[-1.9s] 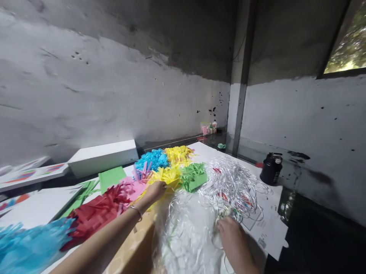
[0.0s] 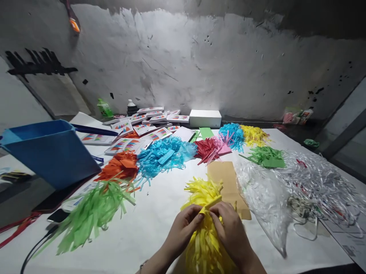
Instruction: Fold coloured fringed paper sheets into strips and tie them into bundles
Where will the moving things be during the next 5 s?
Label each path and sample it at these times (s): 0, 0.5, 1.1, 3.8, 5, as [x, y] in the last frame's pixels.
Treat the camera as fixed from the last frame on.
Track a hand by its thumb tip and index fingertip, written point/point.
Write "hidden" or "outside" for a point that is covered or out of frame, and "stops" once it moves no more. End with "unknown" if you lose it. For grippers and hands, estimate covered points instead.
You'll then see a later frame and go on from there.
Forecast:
stack of yellow fringed paper: [204, 221] [204, 219] [206, 219] [243, 154] [243, 154]
yellow fringed paper sheet: hidden hidden hidden [247, 213] [220, 240]
left hand: [205, 213]/[209, 212] [205, 213]/[208, 209] [204, 212]/[207, 210] [241, 208]/[238, 211] [203, 272]/[196, 245]
right hand: [213, 212]/[210, 216] [213, 220]/[206, 217] [210, 216]/[213, 222] unknown

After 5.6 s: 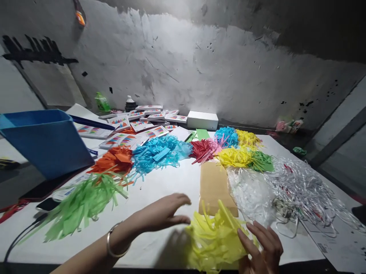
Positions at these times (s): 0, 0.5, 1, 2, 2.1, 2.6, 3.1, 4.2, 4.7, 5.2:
yellow fringed paper sheet: [217, 240] [213, 233] [224, 244] [250, 222] [259, 219] [187, 210] [186, 217] [186, 220] [183, 220] [181, 225]
left hand: [193, 228]/[196, 209] [211, 198]/[210, 212] [218, 229]/[234, 253] [228, 247]/[227, 251] [224, 237]/[225, 238] [147, 210]/[152, 197] [177, 236]/[185, 232] [178, 212]/[174, 218] [180, 222]/[182, 221] [172, 229]/[170, 234]
right hand: [243, 246]/[236, 234] [237, 248]/[228, 234] [243, 242]/[235, 230] [285, 225]/[278, 216] [296, 226]/[291, 218] [205, 231]/[197, 229] [222, 237]/[216, 234] [197, 211]/[195, 216] [187, 223]/[183, 222] [191, 230]/[187, 234]

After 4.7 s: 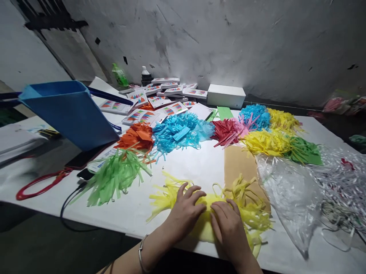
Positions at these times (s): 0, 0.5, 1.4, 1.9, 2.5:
yellow fringed paper sheet: [208, 205] [206, 210] [206, 209] [210, 217] [208, 216]
left hand: [204, 207]/[206, 206] [196, 211]/[194, 216] [203, 208]/[203, 214] [199, 212]/[198, 215] [204, 213]/[204, 216]
right hand: [213, 212]/[208, 208] [218, 219]/[213, 220] [210, 213]/[207, 213] [224, 221]/[220, 224] [212, 218]/[210, 222]

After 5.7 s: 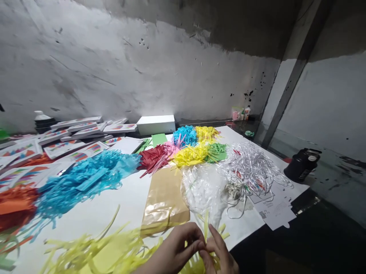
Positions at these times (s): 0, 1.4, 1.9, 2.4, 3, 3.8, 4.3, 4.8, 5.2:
yellow fringed paper sheet: [197, 260] hidden hidden [206, 253] outside outside outside outside outside
left hand: [207, 240]/[202, 248] [195, 217]/[198, 222] [211, 190]/[210, 185] [199, 222]/[190, 222] outside outside outside outside outside

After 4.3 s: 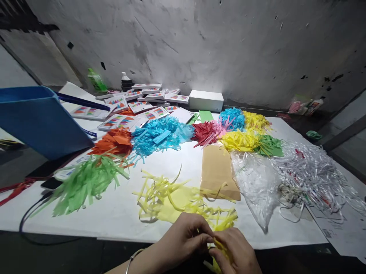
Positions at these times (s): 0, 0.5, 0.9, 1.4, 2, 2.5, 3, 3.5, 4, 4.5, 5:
yellow fringed paper sheet: [218, 247] [182, 227] [101, 185] [94, 182] stops
yellow fringed paper sheet: [180, 202] [180, 202] [180, 202] [178, 203] [186, 210] [182, 210] [184, 209] [183, 206] [181, 206] [181, 208] [180, 210]
left hand: [210, 240]/[212, 245] [156, 195]/[159, 198] [108, 163]/[109, 159] [167, 191]/[169, 184] [175, 226]/[179, 215] [175, 224]/[180, 223] [175, 207]/[176, 213] [177, 199]/[177, 204] [177, 211]/[180, 215] [172, 202]/[171, 209] [175, 208]/[177, 208]

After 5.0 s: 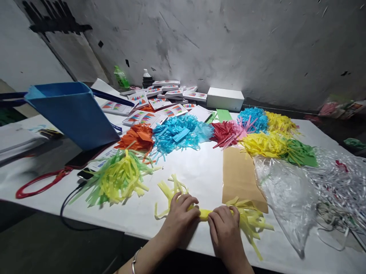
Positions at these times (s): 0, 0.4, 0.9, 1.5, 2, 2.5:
yellow fringed paper sheet: [204, 215] [206, 219] [203, 217] [203, 226] [206, 229] [204, 230]
left hand: [198, 211]/[200, 211] [196, 214]/[195, 220] [197, 212]/[197, 216] [196, 220]/[198, 228] [197, 221]/[196, 227] [199, 228]/[199, 236]
right hand: [209, 216]/[206, 219] [218, 223]/[213, 225] [211, 222]/[204, 220] [210, 226]/[205, 231] [217, 230]/[214, 233] [212, 231]/[206, 236]

